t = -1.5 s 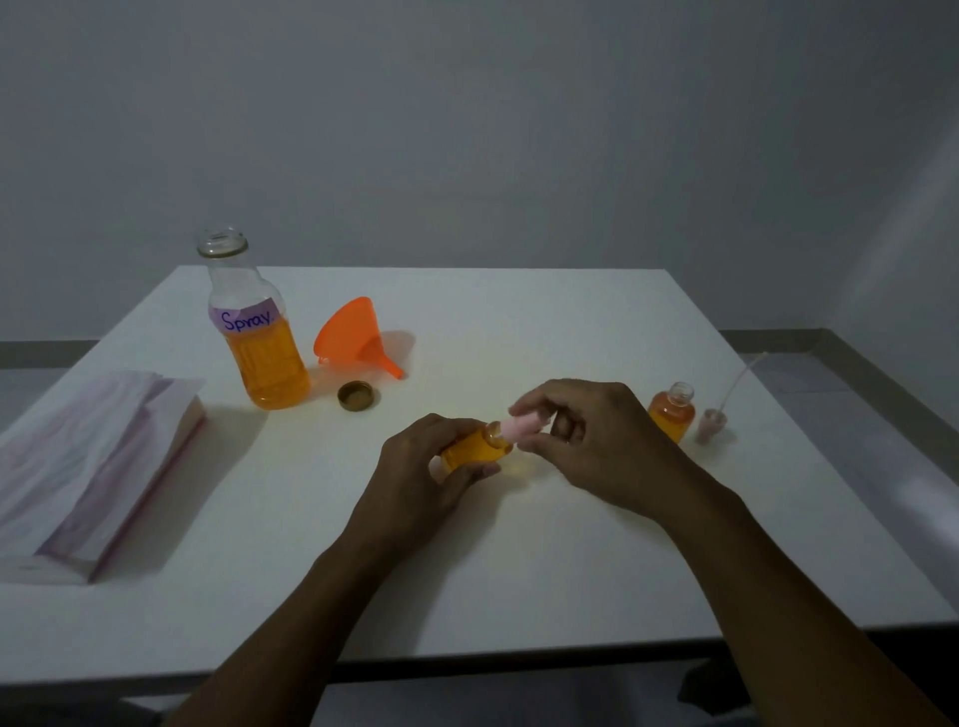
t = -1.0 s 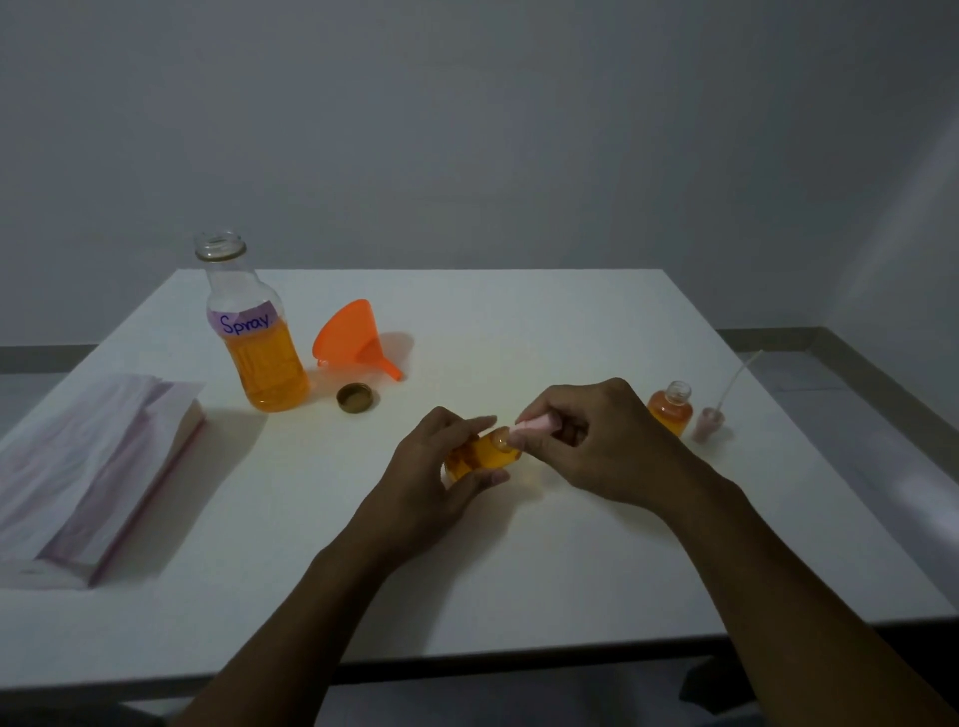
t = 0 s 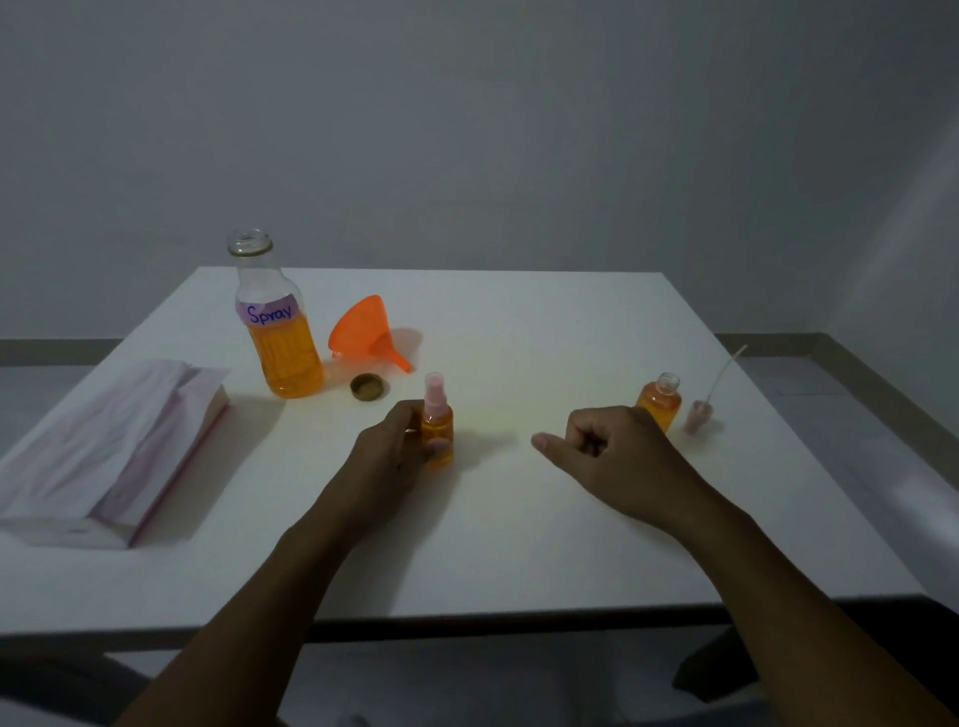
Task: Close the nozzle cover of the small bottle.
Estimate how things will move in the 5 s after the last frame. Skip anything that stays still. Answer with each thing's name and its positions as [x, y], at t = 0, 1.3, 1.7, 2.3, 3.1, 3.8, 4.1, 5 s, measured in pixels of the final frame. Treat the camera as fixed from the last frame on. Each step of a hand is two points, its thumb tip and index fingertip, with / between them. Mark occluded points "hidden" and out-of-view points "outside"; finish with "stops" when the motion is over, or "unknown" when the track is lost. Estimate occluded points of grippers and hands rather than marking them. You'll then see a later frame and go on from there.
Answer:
taller spray bottle of orange liquid: [656, 405] [659, 422] [569, 429] [530, 430] [568, 450] [567, 451] [578, 454] [550, 437]
pale spray nozzle with dip tube: [700, 412] [716, 411] [676, 399] [678, 390] [630, 420] [622, 424] [633, 422] [593, 411]
clear nozzle cover: [692, 426] hidden [682, 409] [694, 393] [662, 407] [635, 419] [643, 417] [604, 400]
left hand: [439, 436]/[438, 408] [664, 424]/[650, 392] [577, 440]/[557, 397] [544, 448]/[527, 403] [584, 470]/[575, 419] [587, 472]/[578, 421] [591, 472]/[584, 430] [576, 458]/[563, 408]
right hand: [540, 437]/[587, 470] [692, 409]/[707, 409] [660, 402]/[657, 383] [664, 394]/[662, 364] [587, 410]/[639, 441] [596, 422]/[617, 434] [607, 433]/[613, 437] [601, 385]/[591, 393]

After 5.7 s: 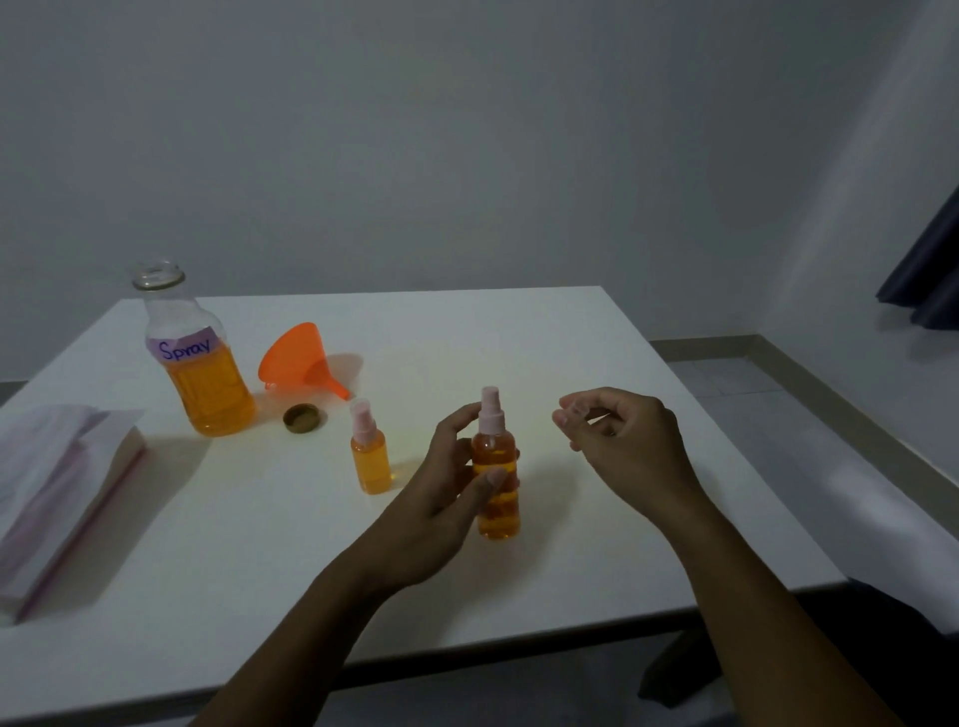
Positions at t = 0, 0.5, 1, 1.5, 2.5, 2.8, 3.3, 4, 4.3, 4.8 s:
taller spray bottle of orange liquid: [496, 486] [495, 497] [464, 461] [457, 444] [457, 449] [455, 460] [454, 465] [419, 477] [283, 455] [181, 454]
pale spray nozzle with dip tube: [491, 414] [490, 415] [482, 415] [462, 409] [461, 417] [461, 422] [461, 424] [440, 443] [283, 400] [154, 409]
clear nozzle cover: [575, 411] [570, 410] [571, 411] [573, 412] [596, 404] [598, 403] [575, 393] [455, 425] [283, 377] [147, 394]
left hand: [502, 469]/[490, 403] [512, 457]/[486, 405] [511, 461]/[453, 394] [491, 433]/[478, 385] [479, 437]/[471, 381] [473, 440]/[463, 381] [482, 444]/[456, 407] [470, 494]/[431, 446] [313, 428]/[275, 402] [204, 416]/[159, 407]
right hand: [564, 409]/[568, 401] [558, 412]/[563, 402] [557, 414]/[560, 403] [559, 417]/[561, 406] [579, 409]/[582, 393] [583, 408]/[588, 392] [568, 400]/[569, 373] [451, 437]/[445, 398] [459, 402]/[447, 378] [348, 423]/[375, 384]

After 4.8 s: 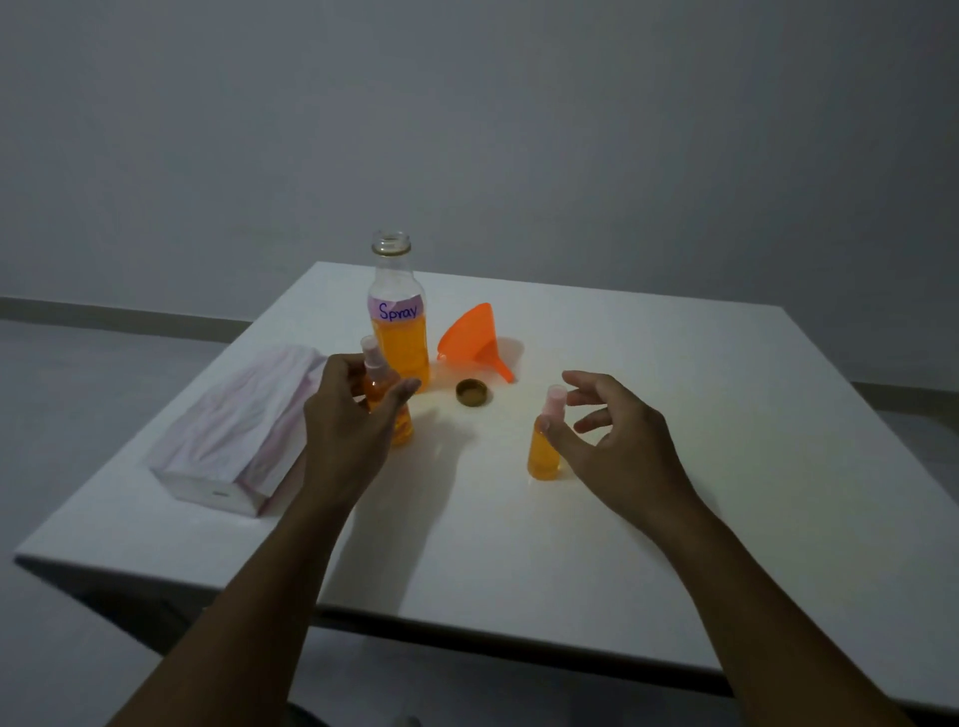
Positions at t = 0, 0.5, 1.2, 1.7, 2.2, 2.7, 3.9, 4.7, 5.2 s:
small spray bottle of orange liquid: [545, 448] [551, 448] [609, 453] [621, 454] [628, 453] [615, 451] [605, 448] [409, 449] [371, 459]
pink spray nozzle: [553, 408] [565, 406] [638, 428] [643, 422] [643, 412] [632, 417] [655, 425] [409, 403] [363, 424]
clear nozzle cover: [370, 346] [390, 341] stops
clear pinkish nozzle cover: [557, 393] [572, 396] [660, 417] [772, 382] [757, 425] [774, 419] [686, 412] [410, 384] [360, 410]
left hand: [415, 374]/[375, 359] [444, 374]/[411, 323] [644, 471]/[638, 423] [659, 475]/[642, 412] [665, 458]/[655, 373] [643, 432]/[645, 390] [648, 459]/[642, 413] [431, 430]/[403, 402] [393, 477]/[355, 417]
right hand: [545, 406]/[566, 373] [559, 402]/[566, 392] [643, 418]/[645, 404] [758, 389]/[753, 373] [742, 427]/[745, 413] [758, 422]/[763, 407] [672, 419]/[680, 403] [565, 524]/[543, 487] [551, 541]/[532, 495]

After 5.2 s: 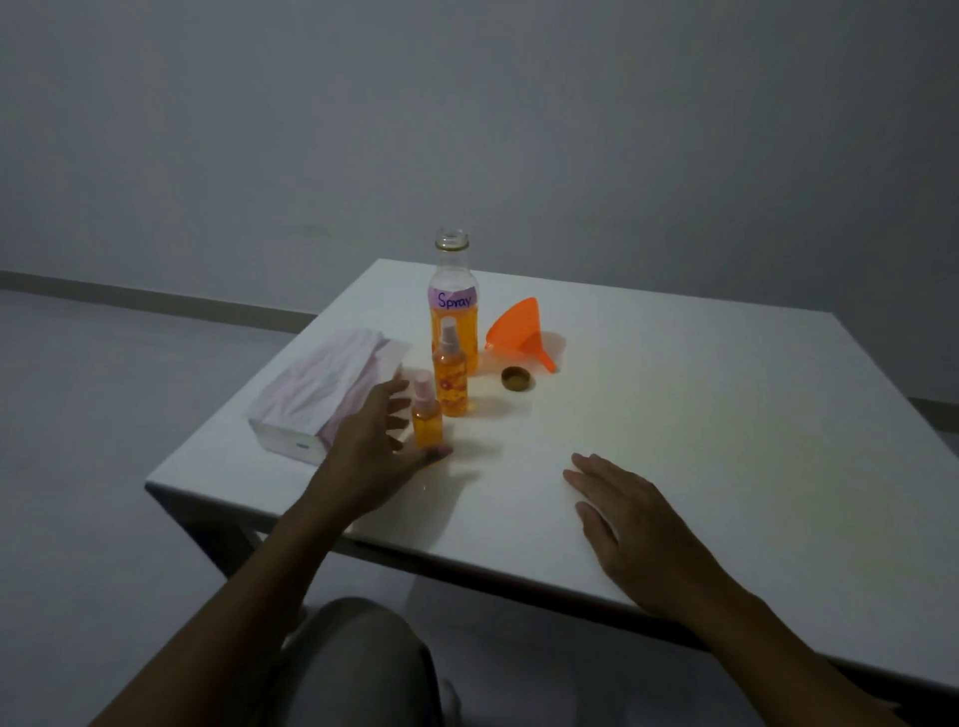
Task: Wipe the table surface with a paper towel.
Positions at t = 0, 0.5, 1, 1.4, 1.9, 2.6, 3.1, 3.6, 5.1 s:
white paper towel: [322, 384] [336, 366] [338, 367] [344, 350] [607, 465] [645, 496] [687, 432] hidden hidden
left hand: [446, 440]/[414, 389] [340, 393]/[320, 414] [338, 392]/[327, 393] [328, 356]/[327, 345] [604, 418]/[612, 410] [593, 427]/[596, 405] [568, 430]/[559, 416] [567, 433]/[568, 413] [573, 431]/[554, 399]
right hand: [583, 509]/[567, 470] [580, 510]/[565, 470] [579, 509]/[566, 469] [576, 505]/[562, 463] [662, 466]/[654, 445] [656, 501]/[639, 445] [723, 453]/[717, 422] [678, 461]/[649, 422] [776, 490]/[721, 422]

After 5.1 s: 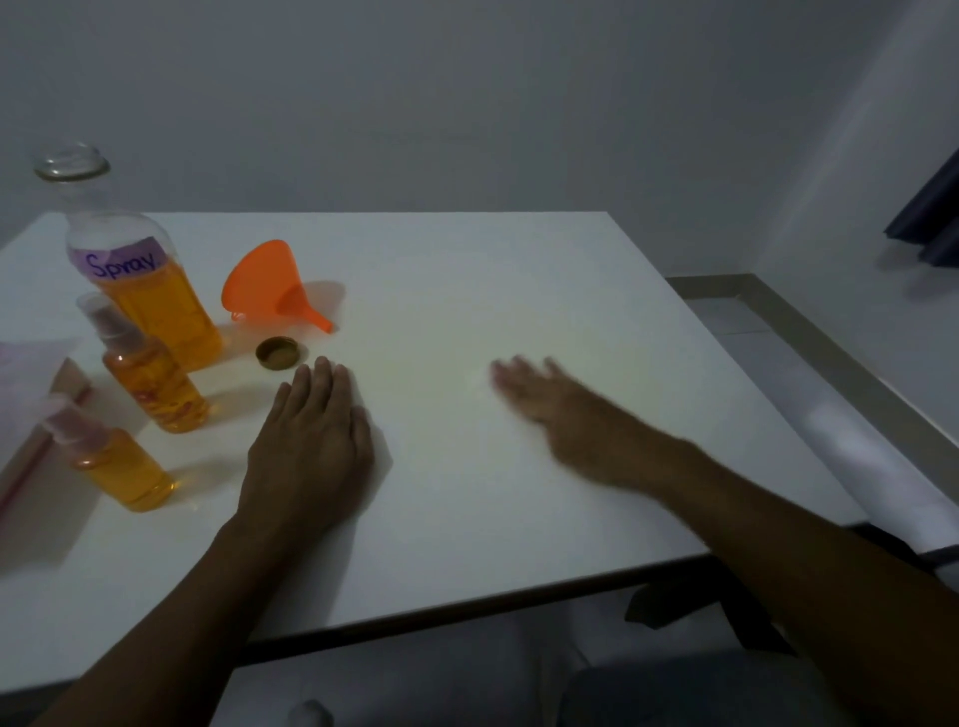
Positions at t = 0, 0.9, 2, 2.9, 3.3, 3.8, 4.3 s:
white paper towel: hidden [541, 476] [535, 418] [659, 396] [461, 438] [611, 334] [519, 352]
right hand: [581, 406]/[523, 349] [483, 417]/[451, 375] [539, 431]/[509, 386] [681, 404]/[646, 361] [470, 432]/[447, 384] [613, 353]/[610, 305] [572, 386]/[529, 331]

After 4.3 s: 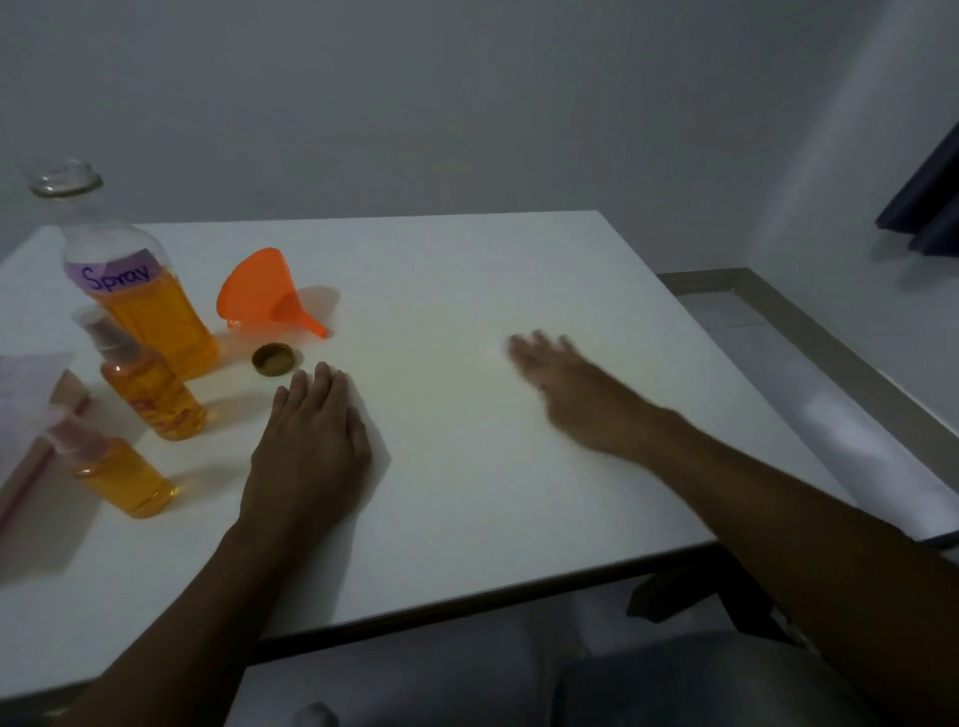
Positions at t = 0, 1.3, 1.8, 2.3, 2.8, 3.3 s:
white paper towel: [509, 352] [949, 507] [810, 621] [886, 678] hidden hidden
left hand: [350, 408]/[336, 373] [667, 483]/[641, 421] [682, 489]/[654, 434] [679, 493]/[650, 441] [488, 459]/[479, 407] [400, 478]/[383, 420]
right hand: [564, 384]/[521, 331] [929, 540]/[904, 487] [790, 614]/[794, 624] [889, 480]/[860, 449] [574, 456]/[560, 404] [472, 467]/[466, 415]

